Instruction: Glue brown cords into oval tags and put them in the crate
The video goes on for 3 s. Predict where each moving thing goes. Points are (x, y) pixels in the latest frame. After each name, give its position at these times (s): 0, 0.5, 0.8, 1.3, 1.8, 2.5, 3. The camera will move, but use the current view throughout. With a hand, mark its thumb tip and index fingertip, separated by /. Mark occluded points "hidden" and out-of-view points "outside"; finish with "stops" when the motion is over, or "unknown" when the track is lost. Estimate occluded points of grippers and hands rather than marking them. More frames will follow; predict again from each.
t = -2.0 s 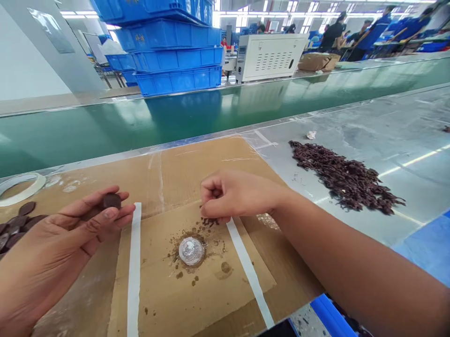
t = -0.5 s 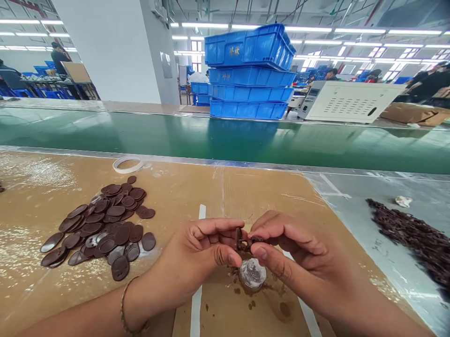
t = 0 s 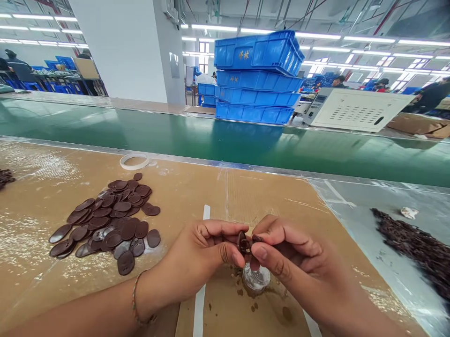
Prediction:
brown oval tag: (241, 243) (241, 245) (239, 246) (237, 245) (237, 245) (233, 247) (229, 248)

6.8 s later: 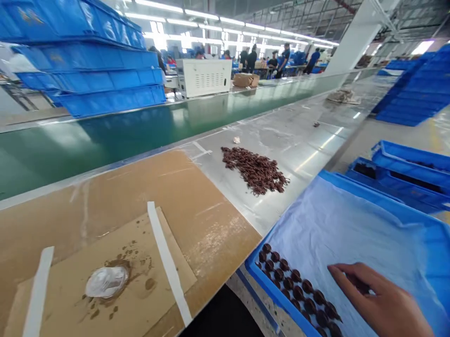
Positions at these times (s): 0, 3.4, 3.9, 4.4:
right hand: (329, 270)/(330, 274) (118, 257)/(130, 249) (120, 261)/(129, 254) (104, 244)/(119, 237)

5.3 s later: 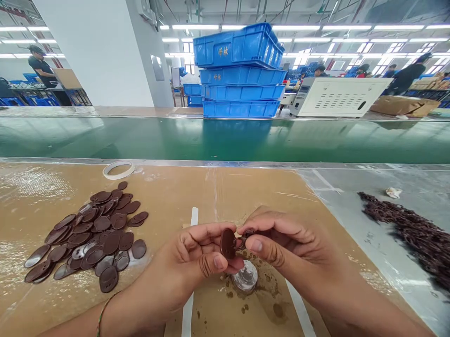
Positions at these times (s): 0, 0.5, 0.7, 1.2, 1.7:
brown cord piece: (245, 238) (238, 244) (235, 245) (232, 246) (230, 244)
left hand: (238, 256)/(240, 231) (237, 257)/(241, 232) (235, 259)/(242, 235) (235, 257)/(245, 250) (234, 249)/(242, 252)
right hand: (246, 243)/(236, 242) (237, 247)/(234, 251) (236, 247)/(237, 256) (226, 249)/(242, 261) (224, 255)/(246, 255)

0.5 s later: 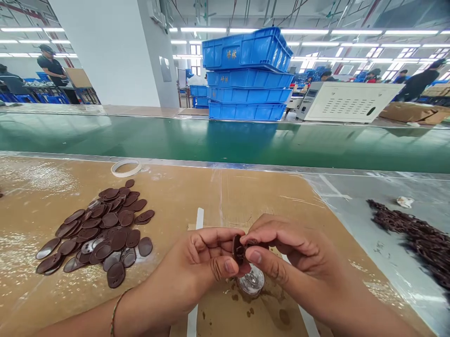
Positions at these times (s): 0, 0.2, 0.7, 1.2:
left hand: (248, 260)/(250, 234) (245, 261)/(251, 238) (246, 259)/(254, 253) (243, 251)/(250, 255)
right hand: (247, 250)/(244, 254) (245, 249)/(247, 259) (237, 251)/(252, 264) (237, 256)/(256, 258)

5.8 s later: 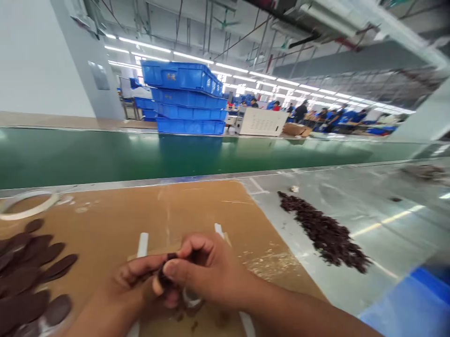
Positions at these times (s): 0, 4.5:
brown oval tag: (165, 275) outside
brown cord piece: (171, 262) outside
right hand: (157, 278)/(175, 267) outside

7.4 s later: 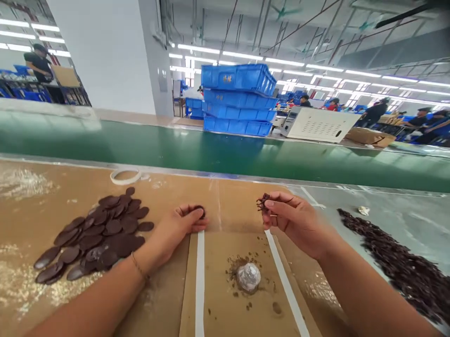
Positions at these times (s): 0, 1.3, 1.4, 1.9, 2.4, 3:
brown oval tag: (199, 212) (203, 210) (203, 210) (205, 211) (207, 212) (232, 241)
brown cord piece: (263, 202) (259, 260) (260, 260) (263, 266) (265, 269) (274, 237)
left hand: (206, 207)/(204, 210) (212, 221)/(199, 205) (212, 221)/(199, 205) (217, 222)/(201, 208) (219, 223)/(203, 209) (238, 253)/(235, 229)
right hand: (264, 204)/(262, 204) (254, 263)/(265, 268) (254, 263)/(265, 268) (258, 263)/(266, 266) (259, 266)/(268, 270) (273, 233)/(279, 237)

